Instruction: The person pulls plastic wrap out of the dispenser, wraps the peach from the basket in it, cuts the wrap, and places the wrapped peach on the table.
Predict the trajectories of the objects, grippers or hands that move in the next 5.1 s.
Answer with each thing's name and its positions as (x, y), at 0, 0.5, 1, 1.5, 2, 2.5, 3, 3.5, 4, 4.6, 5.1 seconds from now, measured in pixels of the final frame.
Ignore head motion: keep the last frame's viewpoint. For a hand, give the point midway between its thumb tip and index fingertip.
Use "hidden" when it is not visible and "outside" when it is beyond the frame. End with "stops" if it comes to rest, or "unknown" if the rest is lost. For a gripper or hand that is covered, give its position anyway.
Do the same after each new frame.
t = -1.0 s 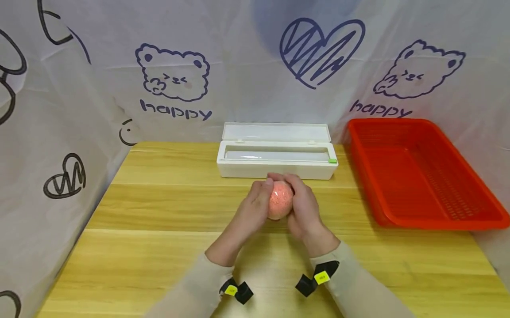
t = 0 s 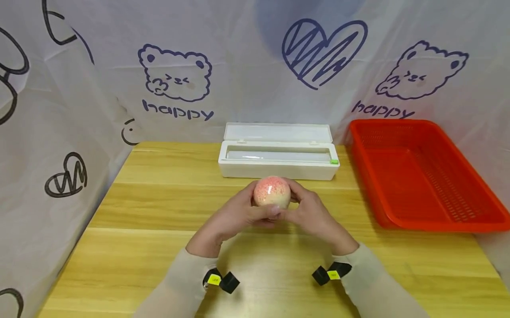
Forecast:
plastic-wrapped pink peach: (272, 195) (270, 200) (280, 198) (273, 202) (275, 205) (275, 206) (277, 206) (275, 202) (273, 204) (271, 202) (275, 195)
left hand: (274, 196) (272, 203) (279, 195) (266, 181) (265, 186) (266, 186) (270, 189) (266, 187) (266, 189) (267, 187) (263, 181)
right hand: (269, 194) (269, 199) (283, 173) (272, 179) (272, 178) (272, 180) (275, 184) (276, 177) (271, 181) (268, 183) (273, 175)

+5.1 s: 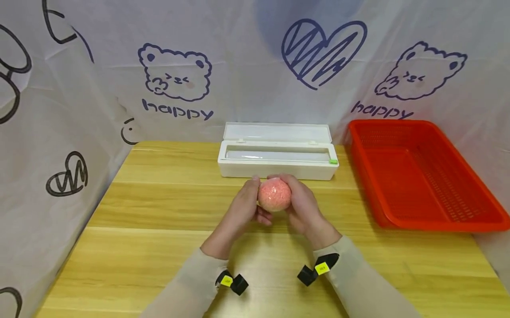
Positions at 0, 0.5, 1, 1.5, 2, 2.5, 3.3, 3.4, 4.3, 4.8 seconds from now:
left hand: (262, 181) (265, 182) (273, 187) (279, 195) (281, 194) (271, 188) (267, 181) (265, 184) (268, 182) (271, 187)

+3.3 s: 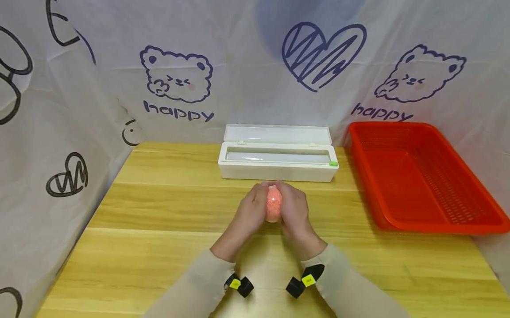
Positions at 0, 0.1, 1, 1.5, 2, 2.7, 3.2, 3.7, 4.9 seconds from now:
plastic-wrapped pink peach: (273, 204) (273, 205) (279, 195) (280, 202) (281, 196) (273, 200) (275, 205) stops
left hand: (267, 182) (266, 185) (268, 183) (271, 188) (279, 197) (270, 201) (272, 203) (269, 205) (266, 204)
right hand: (269, 181) (270, 182) (280, 176) (275, 182) (283, 171) (272, 182) (274, 202) stops

